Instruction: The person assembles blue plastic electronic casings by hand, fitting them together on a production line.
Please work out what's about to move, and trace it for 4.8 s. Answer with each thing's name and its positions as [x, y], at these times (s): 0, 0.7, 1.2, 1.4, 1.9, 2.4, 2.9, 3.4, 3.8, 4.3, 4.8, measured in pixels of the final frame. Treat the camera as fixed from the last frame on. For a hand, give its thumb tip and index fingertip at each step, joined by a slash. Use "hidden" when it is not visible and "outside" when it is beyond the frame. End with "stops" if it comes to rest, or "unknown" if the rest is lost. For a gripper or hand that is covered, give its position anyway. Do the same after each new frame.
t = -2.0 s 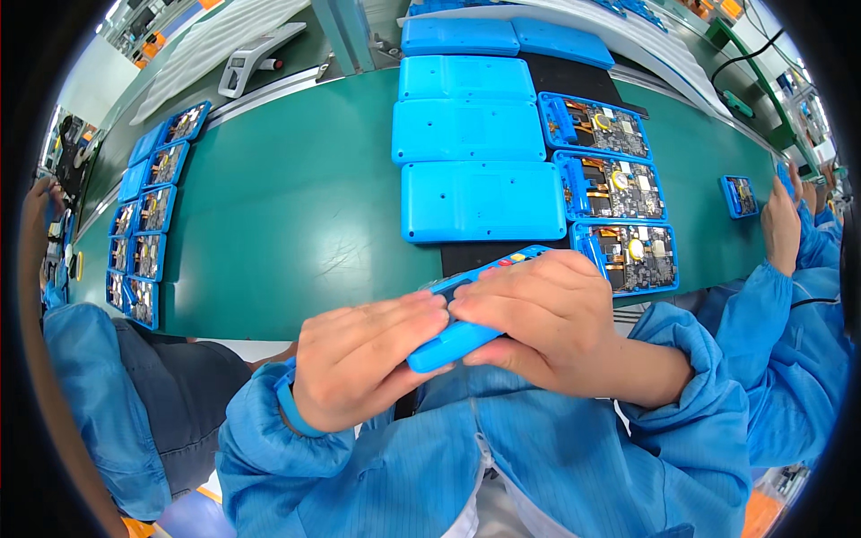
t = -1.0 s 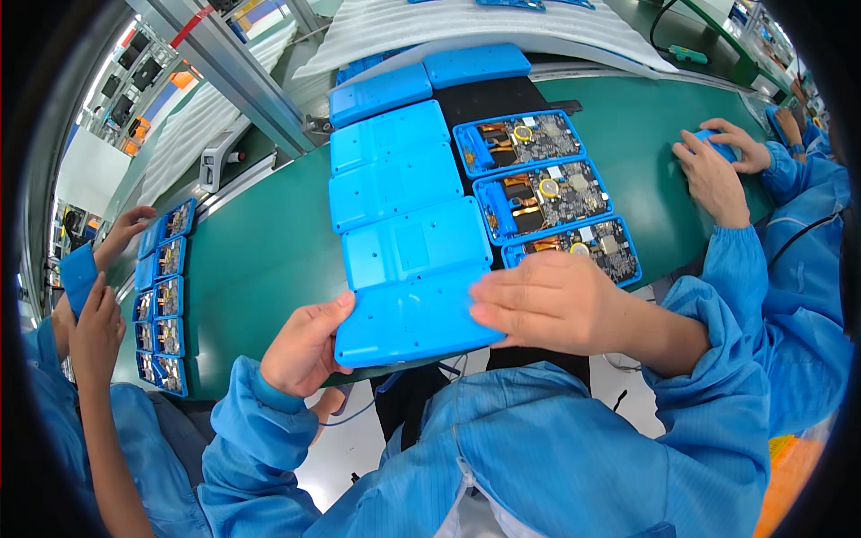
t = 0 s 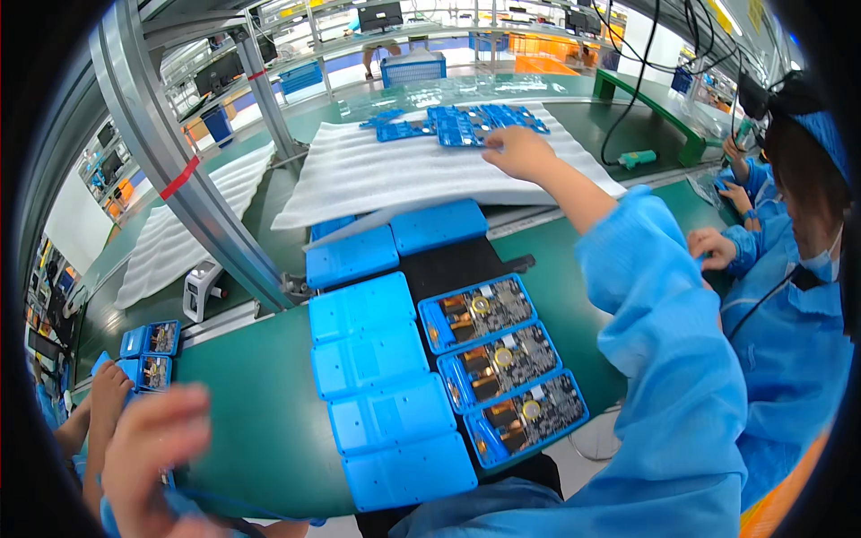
blue plastic back cover: hidden [471, 125] [449, 250] [474, 237] [499, 237] [480, 284] [473, 313] [472, 310] [482, 322] [486, 319] [489, 319]
blue casing with circuit board: [478, 312] [478, 312] [478, 312] [478, 312] [478, 312] [478, 312] [476, 332] [474, 325] [482, 330] [486, 326] [489, 326]
left hand: outside/[243, 441] [384, 321]/[380, 274] [412, 220]/[411, 201] [438, 207]/[433, 200] [437, 335]/[423, 298] [414, 320]/[404, 277] [429, 342]/[436, 288] [430, 350]/[434, 282] [450, 349]/[450, 313] [461, 342]/[461, 310] [464, 342]/[466, 314]
right hand: [484, 157]/[486, 148] [470, 140]/[469, 139] [474, 233]/[464, 208] [484, 292]/[502, 202] [508, 282]/[511, 230] [505, 318]/[489, 259] [503, 328]/[478, 287] [494, 320]/[487, 259] [511, 320]/[503, 299] [533, 323]/[515, 298] [527, 320]/[518, 296]

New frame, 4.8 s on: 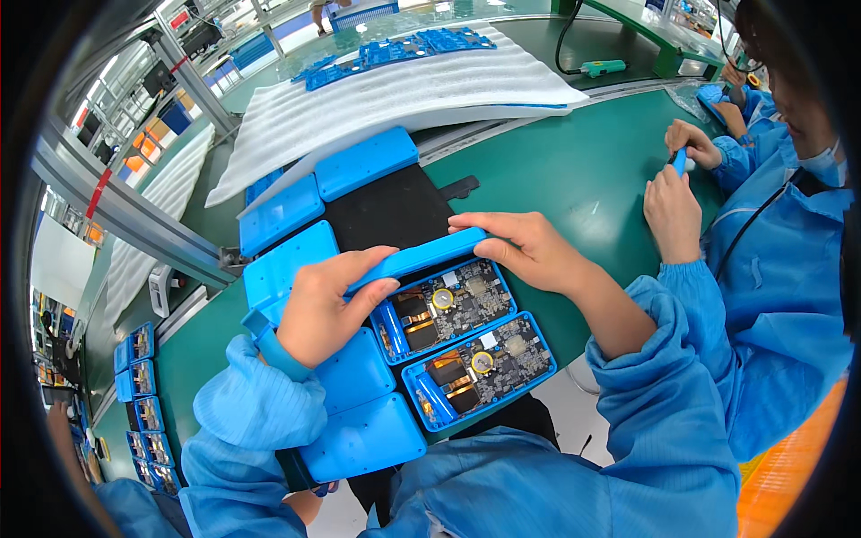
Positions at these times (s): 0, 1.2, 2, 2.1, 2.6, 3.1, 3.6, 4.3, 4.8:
blue plastic back cover: [417, 257] [373, 207] stops
blue plastic back cover: hidden hidden hidden hidden [295, 76] [233, 284] [571, 286] [493, 310] [500, 279]
blue casing with circuit board: [443, 309] [443, 309] [443, 309] [443, 309] [443, 309] [443, 309] [442, 301] [466, 357] [466, 357]
left hand: [392, 288]/[391, 255] [388, 249]/[374, 201] [275, 196]/[268, 176] [272, 196]/[265, 179] [223, 188]/[213, 163] [195, 290]/[209, 246] [410, 349]/[381, 281] [409, 396]/[391, 297] [378, 367]/[393, 336]
right hand: [469, 252]/[454, 224] [347, 176]/[349, 146] [302, 102]/[308, 73] [300, 109]/[310, 85] [270, 66]/[272, 63] [282, 347]/[214, 162] [590, 393]/[578, 262] [531, 362]/[514, 281] [532, 334]/[518, 251]

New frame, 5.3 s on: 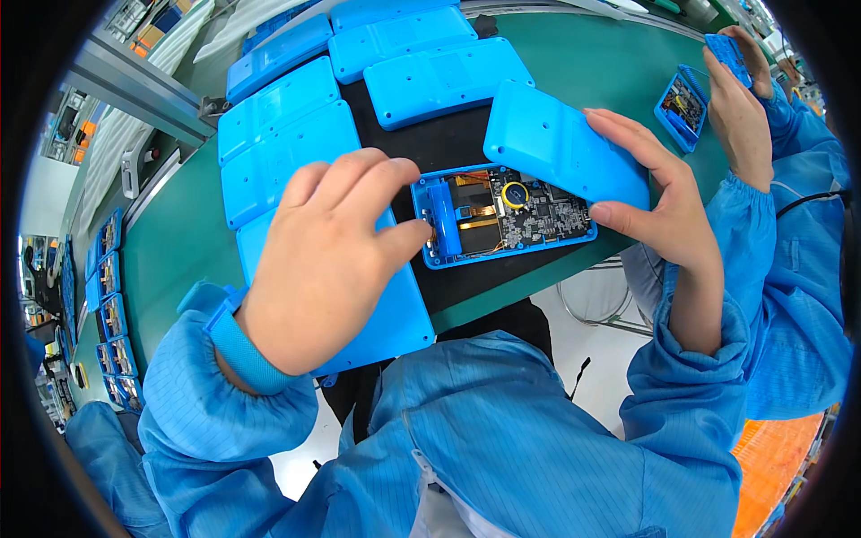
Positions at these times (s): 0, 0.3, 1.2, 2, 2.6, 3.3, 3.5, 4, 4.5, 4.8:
blue plastic back cover: [565, 148] [527, 173] [499, 205] [494, 216] [513, 237] [478, 190] [471, 184] [480, 199] stops
blue casing with circuit board: [503, 213] [503, 213] hidden [497, 202] [529, 214] hidden hidden hidden hidden hidden
closed blue device casing: [444, 81] [444, 81] [444, 81] [444, 81] [444, 81] [444, 81] [444, 81] [420, 92] [428, 93] [428, 93]
left hand: [373, 249]/[416, 223] [360, 220]/[395, 187] [429, 265]/[464, 163] [447, 248]/[451, 195] [476, 263]/[500, 210] [436, 180]/[447, 149] [431, 193]/[447, 125] [345, 228]/[301, 135] [233, 153]/[236, 139] [218, 142]/[240, 130]
right hand: [590, 216]/[590, 123] [565, 231]/[544, 135] [545, 242]/[523, 151] [544, 228]/[550, 190] [564, 255]/[557, 203] [556, 213]/[541, 164] [547, 179]/[523, 168] [428, 125]/[445, 62] [454, 79]/[492, 48] [464, 91]/[492, 78]

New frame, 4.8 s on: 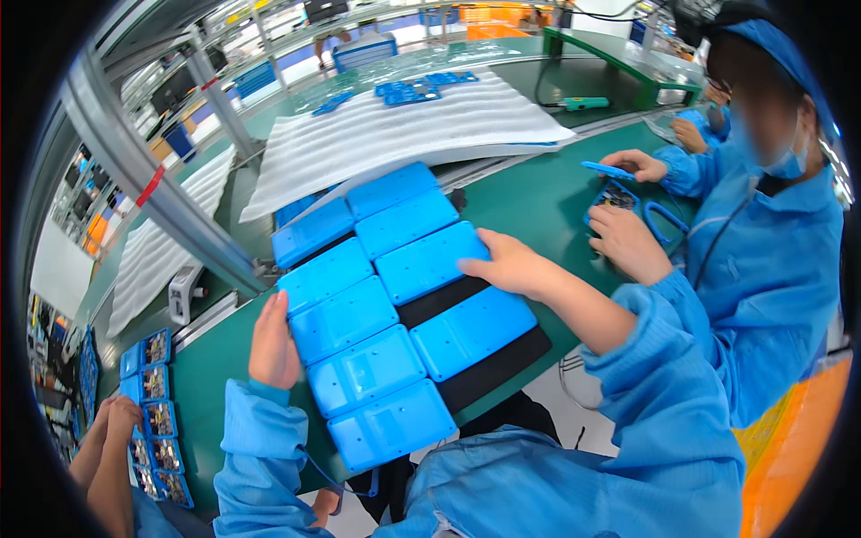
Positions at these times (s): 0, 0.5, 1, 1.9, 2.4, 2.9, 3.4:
closed blue device casing: [391, 425] [377, 428] [361, 456] [378, 460] [366, 474] [382, 465] [486, 384]
closed blue device casing: [366, 370] [369, 377] [355, 405] [379, 410] [355, 417] [379, 407] [465, 337]
closed blue device casing: [343, 319] [350, 321] [341, 340] [367, 337] [335, 354] [362, 341] [445, 276]
closed blue device casing: [324, 273] [324, 275] [324, 288] [352, 278] [315, 306] [337, 292] [415, 235]
closed blue device casing: [312, 231] [314, 231] [321, 239] [360, 231] [313, 252] [335, 241] [403, 195]
closed blue device casing: [391, 190] [395, 189] [410, 205] [455, 205] [401, 216] [425, 207] [485, 170]
blue plastic back cover: [406, 223] [405, 221] [419, 242] [462, 241] [410, 259] [436, 249] [501, 201]
blue plastic back cover: [472, 331] [463, 333] [461, 376] [490, 392] [460, 389] [485, 380] [569, 295]
closed blue device casing: [430, 262] [422, 257] [431, 290] [476, 297] [431, 307] [460, 296] [533, 233]
black flat tray: [433, 304] [455, 300] [449, 342] [473, 359] [441, 350] [468, 341] [536, 280]
small black strip: [457, 199] [457, 199] [457, 199] [457, 199] [457, 199] [486, 173] hidden
left hand: [274, 296]/[284, 285] [283, 359]/[303, 355] [297, 370]/[308, 369] [332, 368]/[329, 357] [310, 389]/[311, 384] [332, 369]/[326, 353] [443, 282]/[434, 277]
right hand: [451, 258]/[469, 237] [431, 237]/[439, 235] [448, 268]/[446, 260] [505, 278]/[504, 251] [452, 230]/[470, 230] [469, 186]/[479, 171] [585, 463]/[573, 461]

